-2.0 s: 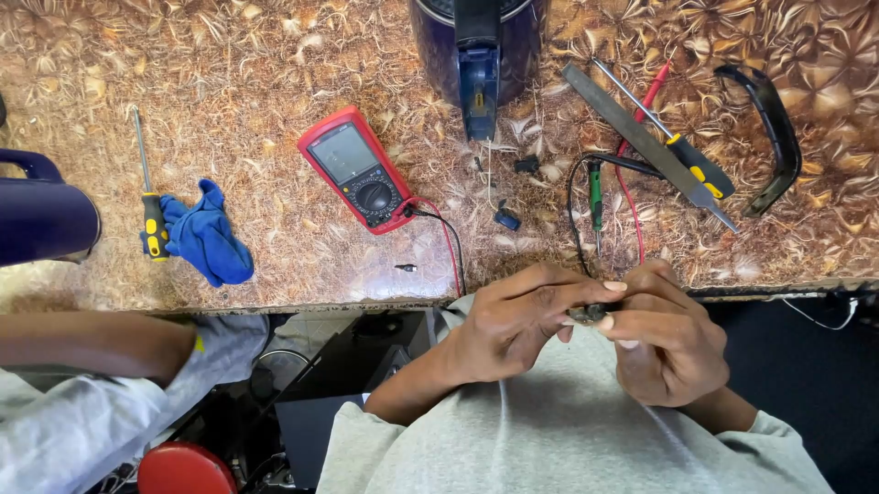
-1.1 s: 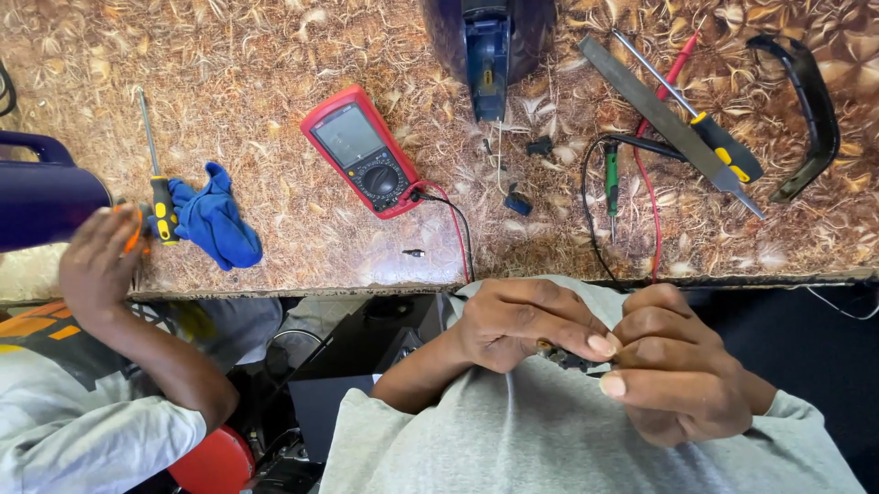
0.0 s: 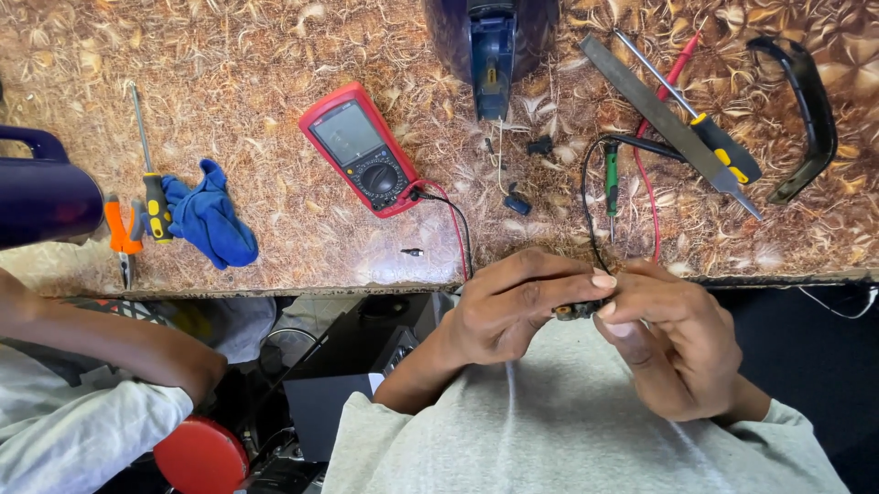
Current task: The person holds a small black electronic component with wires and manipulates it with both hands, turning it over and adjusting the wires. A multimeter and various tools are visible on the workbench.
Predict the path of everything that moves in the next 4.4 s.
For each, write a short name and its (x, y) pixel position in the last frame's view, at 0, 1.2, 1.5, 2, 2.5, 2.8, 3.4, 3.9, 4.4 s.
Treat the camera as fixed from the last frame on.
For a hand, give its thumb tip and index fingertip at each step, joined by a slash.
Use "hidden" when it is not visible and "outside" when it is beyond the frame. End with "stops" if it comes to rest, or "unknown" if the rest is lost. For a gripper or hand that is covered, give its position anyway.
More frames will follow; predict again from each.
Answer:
small black switch component: (580, 309) (583, 303) (583, 299) (583, 293) (586, 291) stops
left hand: (553, 290)/(592, 283) (544, 282)/(594, 277) (547, 281)/(592, 272) (547, 277)/(594, 266) (545, 277)/(595, 267) (553, 280)/(592, 264) stops
right hand: (620, 323)/(618, 314) (635, 311)/(616, 306) (630, 301)/(613, 297) (632, 308)/(614, 300) (628, 295)/(615, 295) (629, 306)/(612, 296) (624, 289)/(612, 290) (637, 298)/(625, 292) (634, 294)/(623, 290)

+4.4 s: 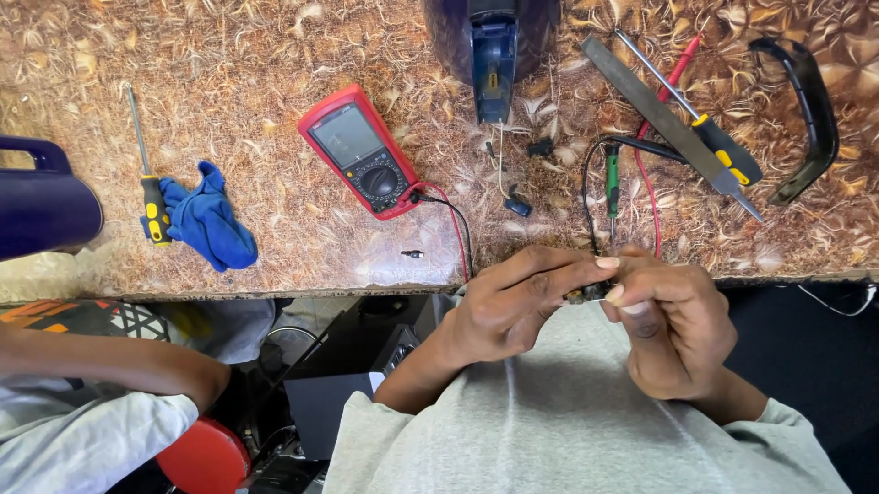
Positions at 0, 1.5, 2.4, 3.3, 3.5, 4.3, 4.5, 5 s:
small black switch component: (589, 292) (592, 296) (596, 301) (597, 302) (597, 303) stops
left hand: (551, 281)/(593, 267) (560, 288)/(600, 271) (561, 290)/(604, 277) (566, 288)/(606, 276) (561, 286)/(606, 278) (566, 290)/(608, 282) stops
right hand: (637, 302)/(625, 297) (644, 311)/(632, 306) (649, 315)/(635, 308) (650, 313)/(636, 308) (651, 311)/(638, 309) (655, 317)/(639, 315) stops

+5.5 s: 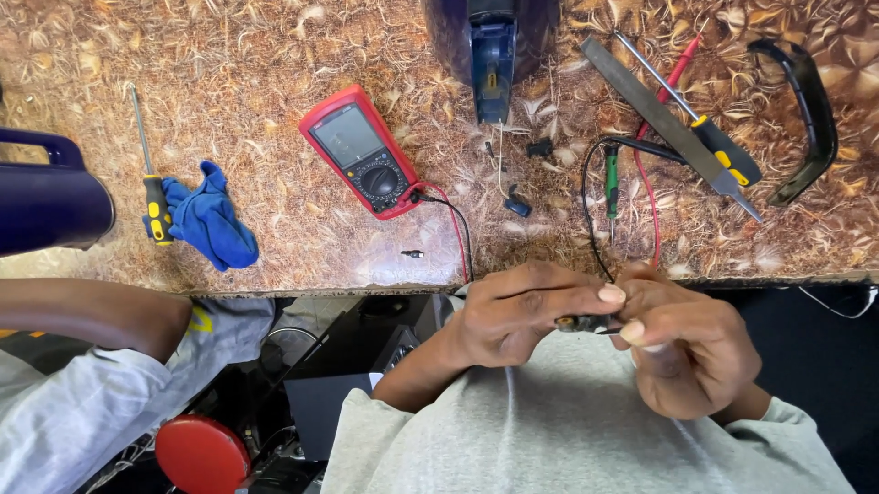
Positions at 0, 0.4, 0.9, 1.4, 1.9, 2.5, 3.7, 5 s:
small black switch component: (585, 322) (562, 360) (552, 359) (565, 315) (578, 294) (583, 288) (579, 277) (579, 275)
small thin grey strip: (611, 332) (597, 377) (586, 367) hidden hidden hidden hidden hidden
left hand: (557, 299)/(599, 296) (551, 339)/(590, 344) (534, 339)/(585, 340) (527, 320)/(585, 292) (549, 282)/(587, 269) (554, 288)/(591, 264) (553, 274)/(590, 252) (556, 273)/(587, 249)
right hand: (652, 339)/(636, 336) (622, 398)/(625, 390) (613, 373)/(601, 363) (606, 339)/(610, 329) (606, 317)/(610, 302) (614, 305)/(609, 299) (613, 289)/(605, 283) (610, 294)/(604, 286)

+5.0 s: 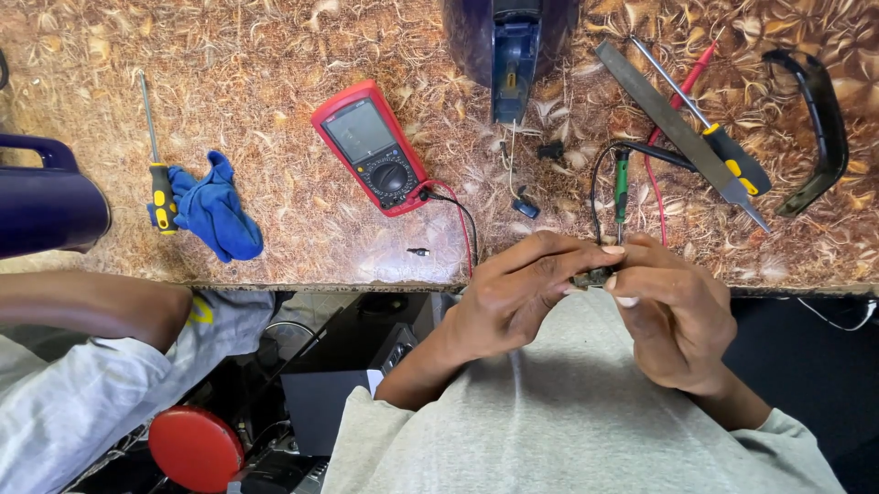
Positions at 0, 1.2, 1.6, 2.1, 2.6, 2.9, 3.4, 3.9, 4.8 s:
small black switch component: (592, 279) (595, 280) (598, 283) (600, 285) (600, 284) (599, 285) (589, 329) (565, 364) (580, 345)
small thin grey strip: hidden hidden hidden hidden hidden hidden (638, 351) (615, 393) hidden
left hand: (568, 276)/(602, 253) (569, 275)/(605, 255) (572, 280)/(610, 258) (571, 286)/(610, 261) (577, 282)/(612, 259) (574, 285)/(610, 259) (565, 325)/(610, 312) (542, 344)/(589, 359) (548, 335)/(604, 324)
right hand: (623, 298)/(617, 290) (632, 296)/(625, 291) (630, 304)/(623, 295) (637, 305)/(624, 297) (637, 305)/(627, 298) (635, 305)/(623, 297) (654, 356)/(654, 352) (628, 404)/(641, 395) (615, 365)/(611, 359)

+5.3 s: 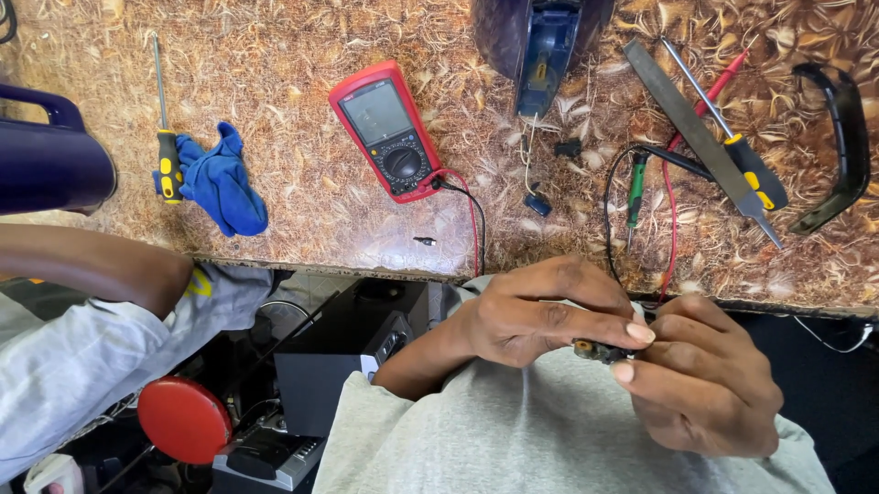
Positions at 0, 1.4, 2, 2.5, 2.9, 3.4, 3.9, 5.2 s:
small black switch component: (603, 351) (605, 344) (606, 337) (607, 334) (608, 335) (610, 338) (607, 338) (590, 367)
left hand: (575, 336)/(633, 329) (577, 334)/(634, 319) (575, 324)/(635, 315) (580, 323)/(636, 312) (580, 324)/(637, 314) (586, 324)/(640, 314) (574, 322)/(634, 317) (562, 348)/(617, 356)
right hand: (633, 372)/(628, 365) (636, 369)/(633, 356) (640, 367)/(630, 357) (643, 362)/(629, 350) (642, 365)/(636, 351) (644, 368)/(635, 350) (643, 367)/(634, 354) (631, 401)/(635, 398)

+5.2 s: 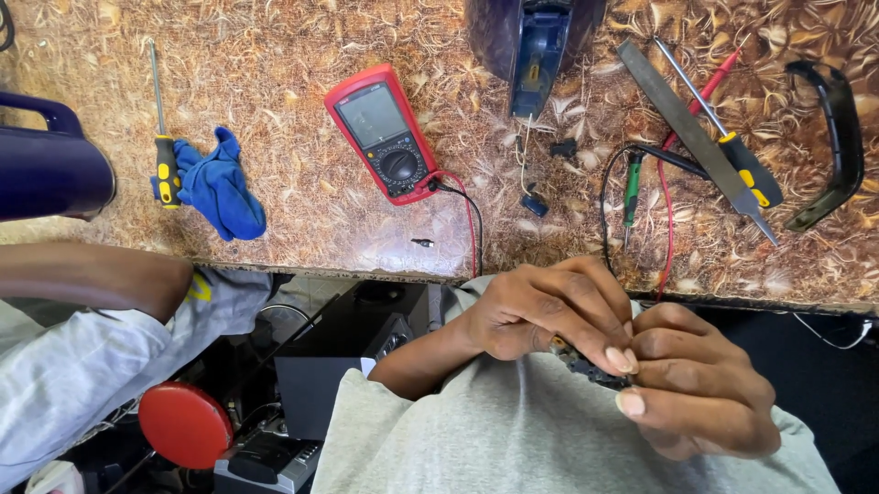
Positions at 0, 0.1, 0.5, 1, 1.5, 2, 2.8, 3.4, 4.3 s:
small black switch component: (588, 365) (588, 364) (590, 345) (595, 323) (601, 317) (604, 313) (601, 298) (601, 285) (600, 279)
small thin grey strip: (611, 387) (611, 385) (608, 368) hidden hidden hidden hidden hidden hidden
left hand: (560, 347)/(615, 354) (562, 346)/(614, 353) (561, 330)/(618, 329) (565, 317)/(620, 298) (571, 310)/(624, 293) (573, 306)/(623, 288) (569, 305)/(618, 272) (575, 292)/(617, 265) (578, 288)/(618, 262)
right hand: (629, 398)/(633, 395) (628, 399)/(634, 393) (628, 392)/(621, 382) (634, 353)/(616, 341) (643, 332)/(635, 329) (642, 331)/(633, 329) (639, 321)/(630, 308) (640, 306)/(635, 294) (636, 297)/(622, 290)

